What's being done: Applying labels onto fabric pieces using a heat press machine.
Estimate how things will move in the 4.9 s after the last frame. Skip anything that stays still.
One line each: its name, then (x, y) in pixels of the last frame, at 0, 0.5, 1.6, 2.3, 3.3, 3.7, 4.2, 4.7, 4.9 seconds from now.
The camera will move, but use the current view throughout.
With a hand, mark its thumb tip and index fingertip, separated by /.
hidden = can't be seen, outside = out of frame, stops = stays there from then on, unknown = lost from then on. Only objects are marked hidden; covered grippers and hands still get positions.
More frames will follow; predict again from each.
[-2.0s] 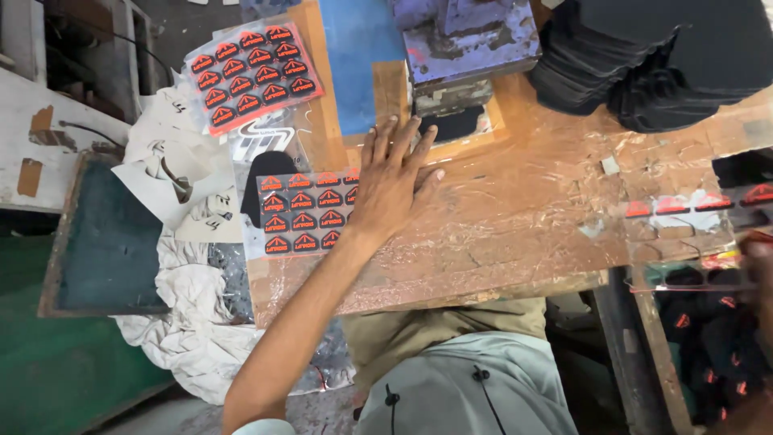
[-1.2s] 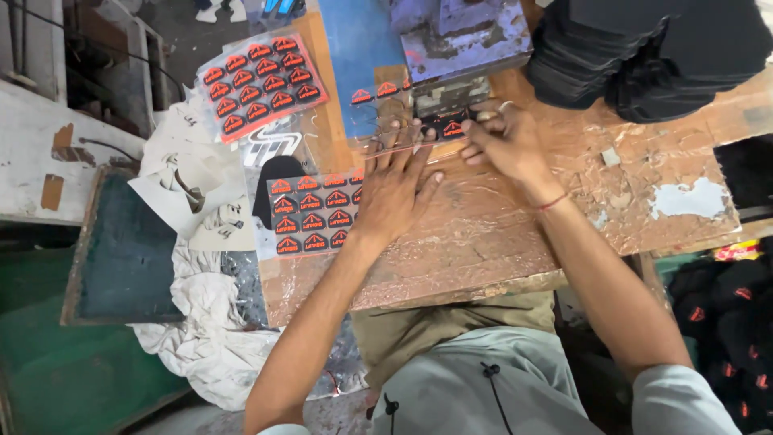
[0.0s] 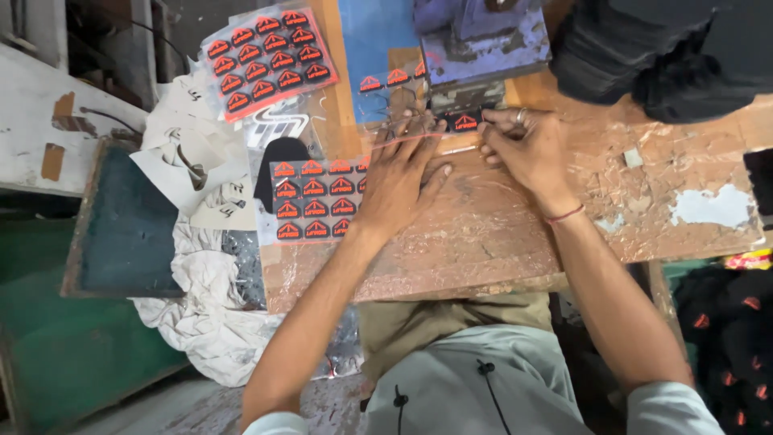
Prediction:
mostly used clear label sheet: (418, 111) (414, 105) (414, 105) (417, 108) (345, 194) (292, 186) stops
nearly full sheet of red and black labels: (322, 201) (296, 225) (628, 197) (628, 197) (628, 197) (628, 197) (628, 197) (722, 223) (636, 215)
black fabric piece: (280, 172) (240, 196) (405, 207) hidden hidden hidden hidden hidden hidden
black fabric piece: (463, 120) (463, 120) (463, 120) (463, 120) (380, 167) (321, 156) stops
black fabric piece: hidden hidden hidden hidden (609, 117) (447, 124) (458, 116) (450, 119) (450, 119)
left hand: (447, 166)/(439, 119) (260, 211)/(228, 203) (416, 225)/(384, 170) (445, 161)/(446, 122) (360, 227)/(373, 205) (419, 191)/(396, 139) (445, 167)/(431, 117) stops
right hand: (488, 128)/(484, 114) (540, 219)/(539, 202) (653, 194)/(699, 185) outside (611, 219)/(608, 206) (470, 195)/(472, 136) (476, 163)/(478, 125) (747, 248)/(740, 247) (675, 224)/(686, 215)

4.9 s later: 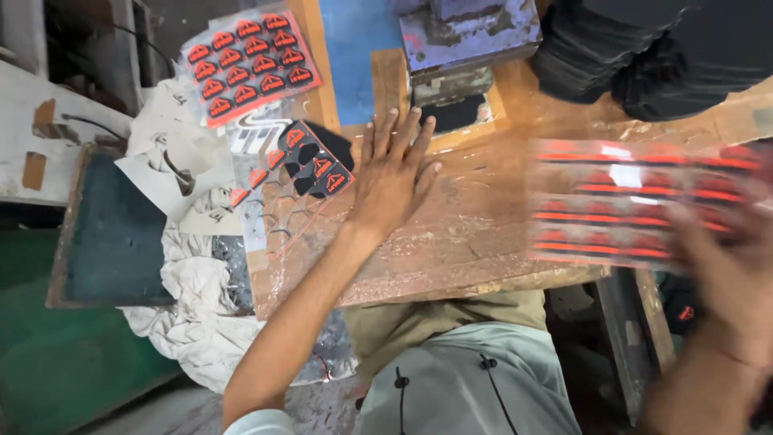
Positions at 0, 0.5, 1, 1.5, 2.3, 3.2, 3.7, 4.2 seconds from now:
mostly used clear label sheet: (287, 186) (287, 186) (287, 186) (287, 186) (331, 205) (504, 332) (621, 187) (621, 187)
nearly full sheet of red and black labels: (634, 205) (488, 99) (491, 93) stops
black fabric piece: (316, 157) (316, 157) (316, 157) (316, 157) (348, 191) (403, 188) (417, 236) outside
left hand: (438, 167)/(430, 120) (426, 160)/(424, 122) (431, 162)/(432, 121) (431, 162)/(435, 124) (341, 183)/(313, 153) (401, 167)/(386, 188) (425, 243)/(403, 223) (417, 139)/(387, 95)
right hand: (672, 213)/(683, 203) (533, 101)/(531, 90) (540, 87)/(542, 74) (533, 92)/(540, 69) (564, 181)/(566, 169) (532, 279)/(524, 274) (669, 200)/(692, 188) outside

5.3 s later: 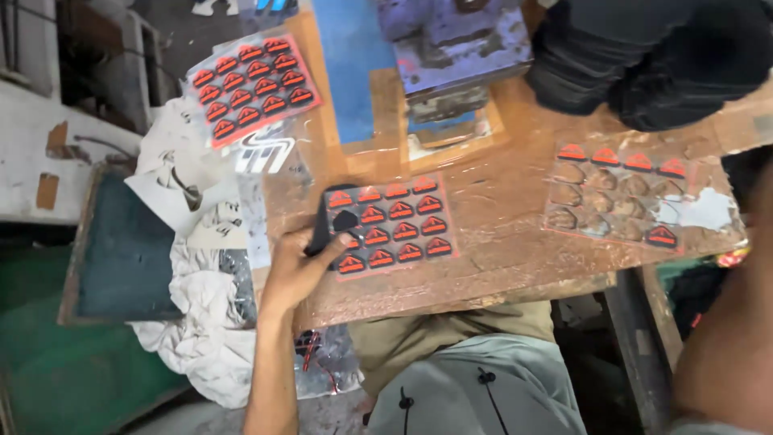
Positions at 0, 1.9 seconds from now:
mostly used clear label sheet: (616, 196) (641, 219)
nearly full sheet of red and black labels: (389, 225) (290, 203)
black fabric piece: (332, 224) (245, 220)
left hand: (343, 241)/(341, 242) (427, 175)/(417, 130)
right hand: (688, 164)/(688, 152) (641, 229)/(637, 205)

